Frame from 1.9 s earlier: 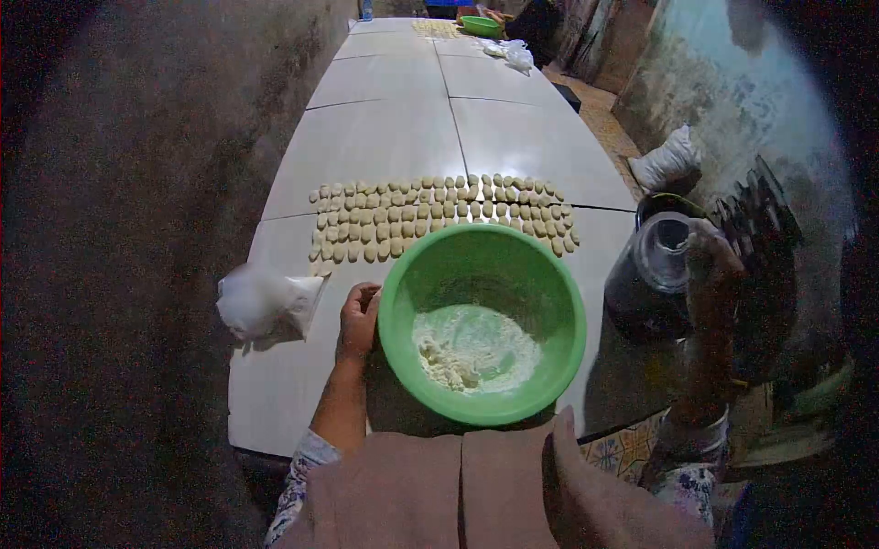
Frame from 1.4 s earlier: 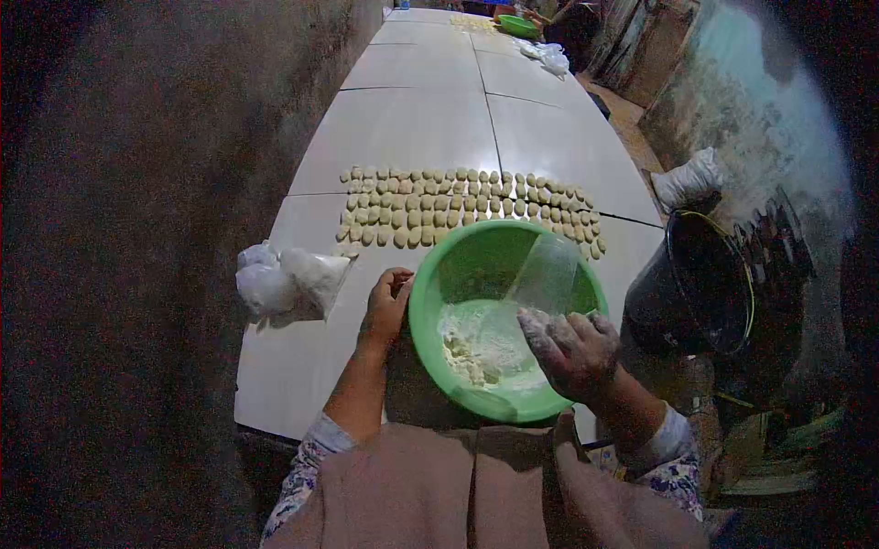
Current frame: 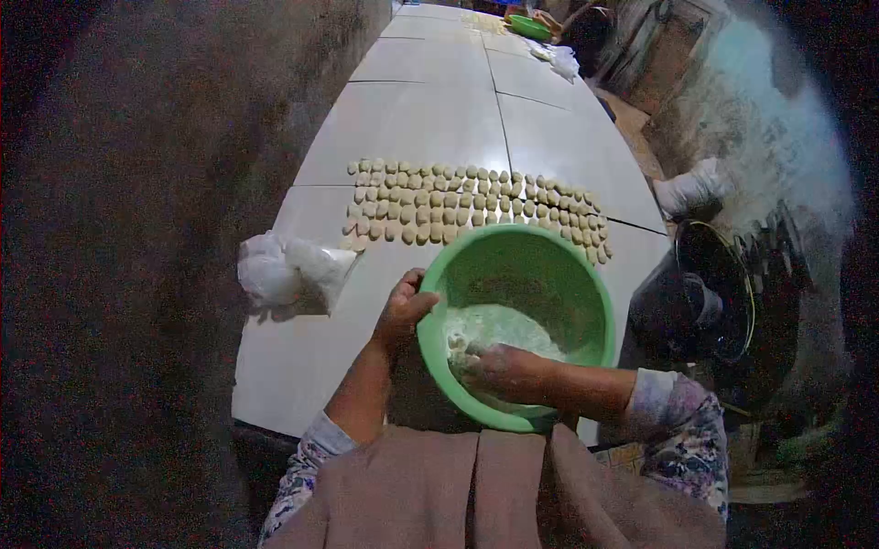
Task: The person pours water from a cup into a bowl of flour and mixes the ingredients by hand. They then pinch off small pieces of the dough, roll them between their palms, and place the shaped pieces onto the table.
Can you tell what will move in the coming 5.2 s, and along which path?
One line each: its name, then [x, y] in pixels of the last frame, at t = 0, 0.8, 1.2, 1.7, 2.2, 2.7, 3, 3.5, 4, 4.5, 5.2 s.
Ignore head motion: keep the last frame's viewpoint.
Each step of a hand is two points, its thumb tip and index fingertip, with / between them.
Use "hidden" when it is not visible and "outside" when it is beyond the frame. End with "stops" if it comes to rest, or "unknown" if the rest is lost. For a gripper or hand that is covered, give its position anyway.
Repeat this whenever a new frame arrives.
crumbly flour dough mixture: [481, 343] [483, 341] [492, 355] [494, 354] [493, 357] [491, 360] [483, 359] [485, 361] [485, 355] [486, 355] [479, 352]
left hand: [434, 290]/[435, 276] [438, 302]/[441, 283] [437, 307]/[441, 291] stops
right hand: [478, 382]/[471, 377] [481, 365]/[476, 356] [459, 341]/[450, 332] [481, 359]/[483, 358] [492, 338]/[484, 333] [491, 390]/[477, 386] [476, 373]/[471, 360] [467, 387]/[457, 372] [514, 361]/[498, 339] [473, 313]/[464, 295] [486, 347]/[481, 340]

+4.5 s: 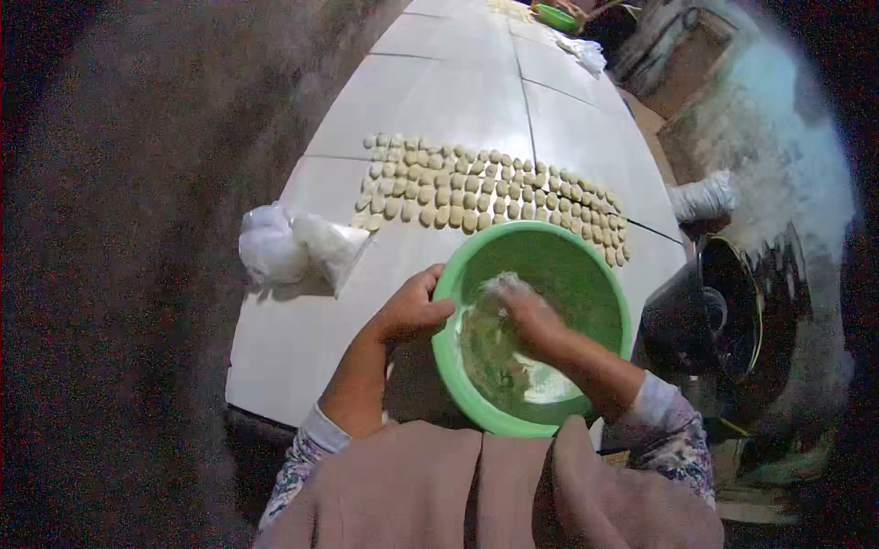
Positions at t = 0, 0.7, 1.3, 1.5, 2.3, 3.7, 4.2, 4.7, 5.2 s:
right hand: [494, 308]/[485, 287] [504, 344]/[499, 336] [483, 380]/[479, 368] [497, 335]/[494, 332] [495, 358]/[485, 348] [522, 350]/[529, 336] [502, 354]/[490, 346] [538, 350]/[539, 329] [504, 358]/[479, 332]

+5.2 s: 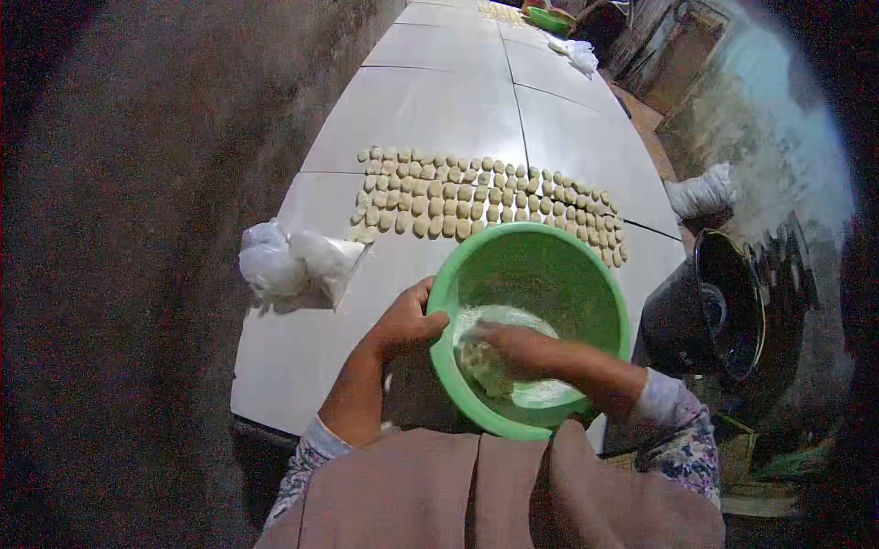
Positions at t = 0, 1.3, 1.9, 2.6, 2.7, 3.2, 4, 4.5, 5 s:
right hand: [499, 365]/[474, 339] [493, 314]/[492, 295] [490, 343]/[472, 326] [513, 340]/[500, 301] [495, 355]/[474, 324] [522, 328]/[519, 311] [486, 371]/[482, 363] [535, 355]/[527, 332] [498, 392]/[483, 382]

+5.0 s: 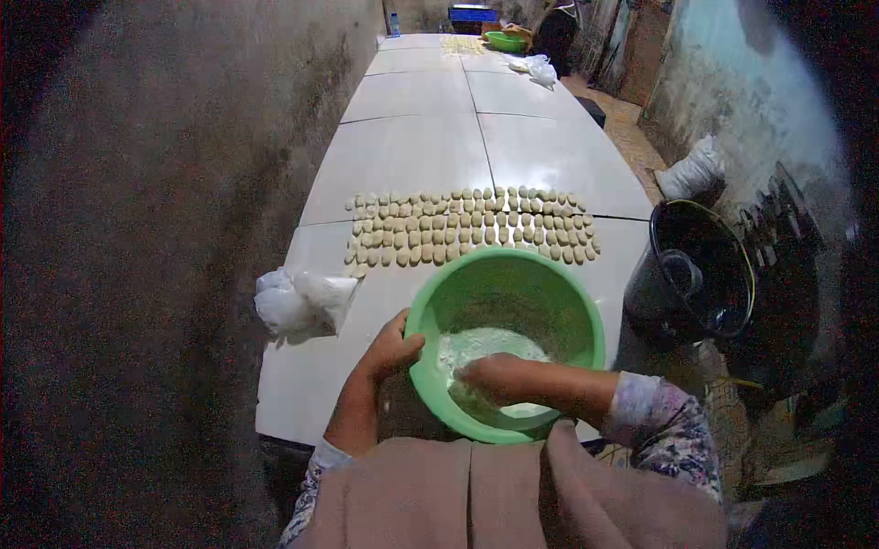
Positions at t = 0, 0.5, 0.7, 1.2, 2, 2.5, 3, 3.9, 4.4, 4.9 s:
clear plastic cup: [680, 273] [680, 273] [680, 273] [683, 266] [696, 247] [665, 261] [522, 309] [703, 288] stops
left hand: [423, 331]/[422, 309] [432, 341]/[416, 299] [437, 354]/[424, 317] [395, 390]/[380, 365] [397, 401]/[388, 381] [394, 398]/[386, 379] [393, 397]/[386, 383] [398, 387]/[394, 369] [422, 328]/[422, 293] [421, 324]/[415, 293]
right hand: [478, 384]/[466, 378] [492, 381]/[501, 357] [614, 295]/[615, 284] [703, 244]/[701, 247] [720, 238]/[722, 243] [695, 243]/[690, 227] [535, 357]/[512, 322] [732, 245]/[737, 232] [468, 387]/[458, 379] [459, 375]/[450, 379]

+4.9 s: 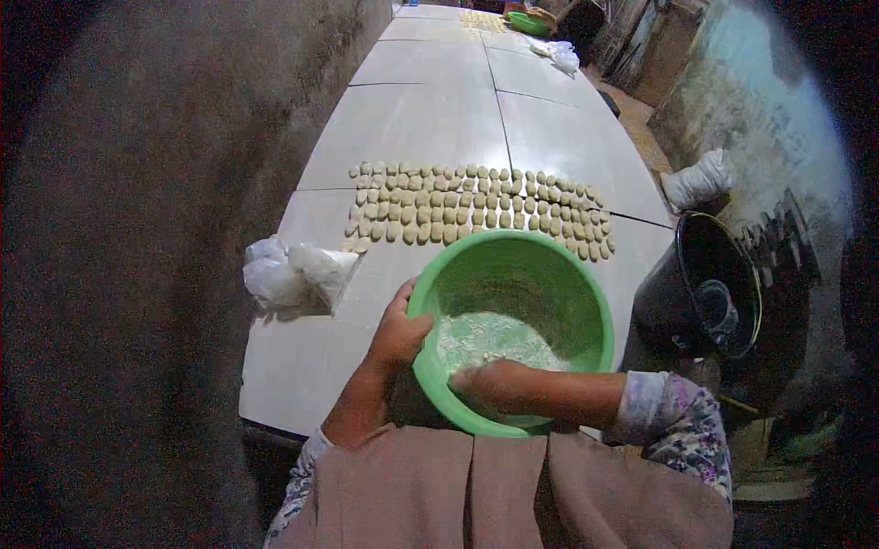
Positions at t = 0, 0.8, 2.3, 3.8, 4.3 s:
crumbly flour dough mixture: [477, 365] [480, 349] [501, 383] [477, 348] [472, 346]
right hand: [467, 372]/[456, 374] [501, 327]/[486, 309] [511, 403]/[503, 385] [489, 333]/[493, 321] [479, 355]/[457, 327]

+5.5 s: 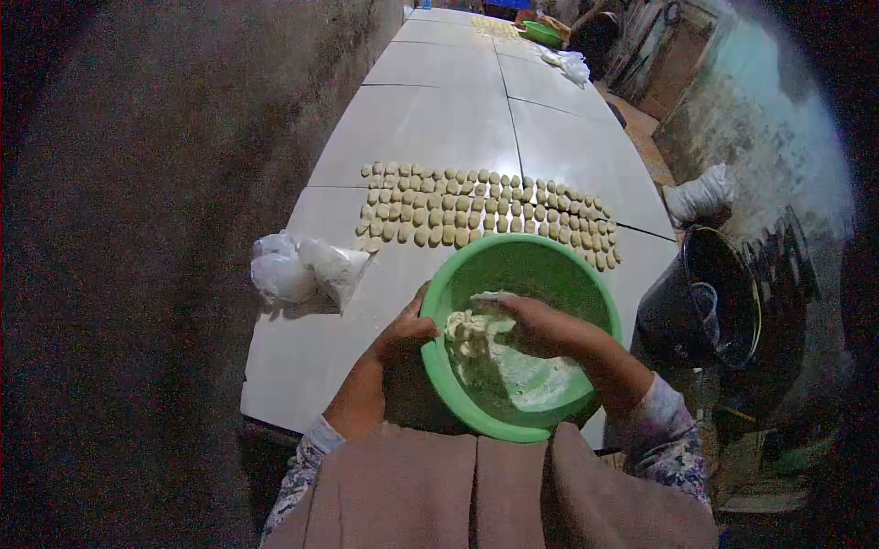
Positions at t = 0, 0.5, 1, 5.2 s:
right hand: [503, 338]/[473, 298] [482, 335]/[477, 328] [498, 324]/[498, 313] [469, 365]/[465, 349]

